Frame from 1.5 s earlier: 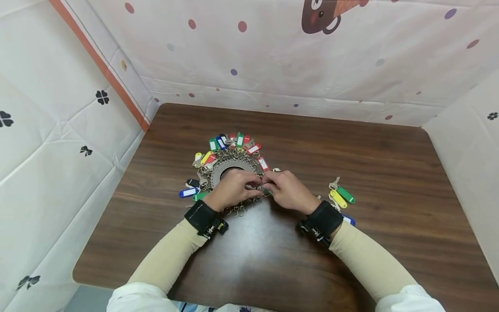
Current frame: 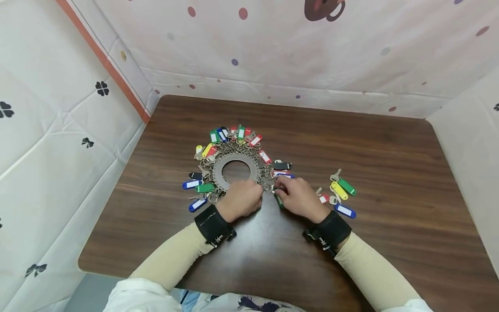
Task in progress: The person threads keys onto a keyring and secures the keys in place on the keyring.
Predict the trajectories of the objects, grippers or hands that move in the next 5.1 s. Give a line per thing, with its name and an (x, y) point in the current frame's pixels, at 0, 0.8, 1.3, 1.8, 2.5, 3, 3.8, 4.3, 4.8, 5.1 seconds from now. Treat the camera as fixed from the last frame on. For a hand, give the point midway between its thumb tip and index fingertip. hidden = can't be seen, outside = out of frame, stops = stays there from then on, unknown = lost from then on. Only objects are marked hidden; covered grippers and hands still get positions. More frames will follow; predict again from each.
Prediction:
key with green tag and white label: (278, 198) (275, 208) stops
key with green tag: (345, 185) (338, 176) (328, 181) (285, 195) (272, 203) (271, 202) (267, 197) stops
left hand: (257, 201) (254, 196) (255, 193) (258, 191) (256, 193) (255, 191) (250, 185) stops
right hand: (277, 191) (342, 175) (333, 172) (283, 187) (268, 195) (266, 195) (261, 190) (261, 186) stops

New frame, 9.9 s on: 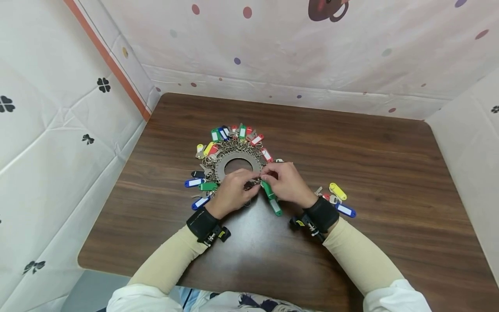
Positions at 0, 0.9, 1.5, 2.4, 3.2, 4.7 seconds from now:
key with green tag: (267, 189) (267, 188) (267, 187) (266, 188) (266, 187) (272, 208)
left hand: (262, 182) (261, 183) (263, 184) (262, 182) (263, 182) (251, 208)
right hand: (262, 178) (262, 178) (263, 179) (262, 179) (263, 178) (274, 203)

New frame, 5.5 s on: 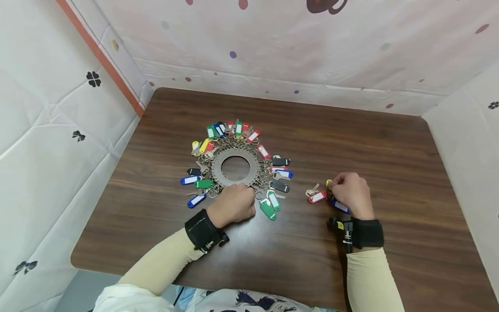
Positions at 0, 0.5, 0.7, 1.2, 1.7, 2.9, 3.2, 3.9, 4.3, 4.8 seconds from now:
key with yellow tag: (331, 185) (321, 178) (311, 188) (281, 201) (260, 201) (257, 200) stops
left hand: (248, 208) (247, 201) (246, 195) (243, 192) (245, 186) (250, 191) stops
right hand: (336, 187) (332, 175) (313, 179) (275, 191) (257, 195) (251, 191) (251, 192) (250, 190) (250, 190) (254, 188)

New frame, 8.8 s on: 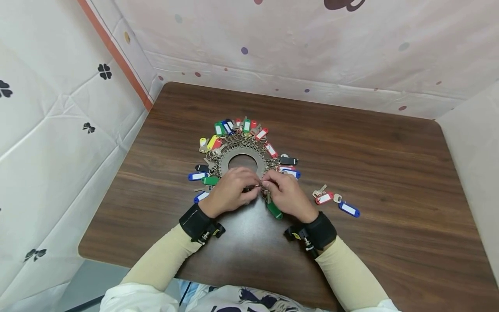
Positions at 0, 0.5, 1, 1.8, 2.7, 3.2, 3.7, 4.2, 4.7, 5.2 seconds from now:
key with yellow tag: (267, 196) (268, 200) (262, 210) stops
key with blue tag: (349, 208) (349, 208) (349, 208) (339, 198) (271, 200) (257, 198) (257, 197) (260, 197) stops
left hand: (264, 189) (257, 191) (243, 205) (251, 200) (249, 192) (249, 192) (250, 192) (253, 191) (257, 188) (258, 190)
right hand: (264, 184) (264, 189) (276, 206) (346, 200) (266, 189) (251, 187) (254, 184) (255, 188) stops

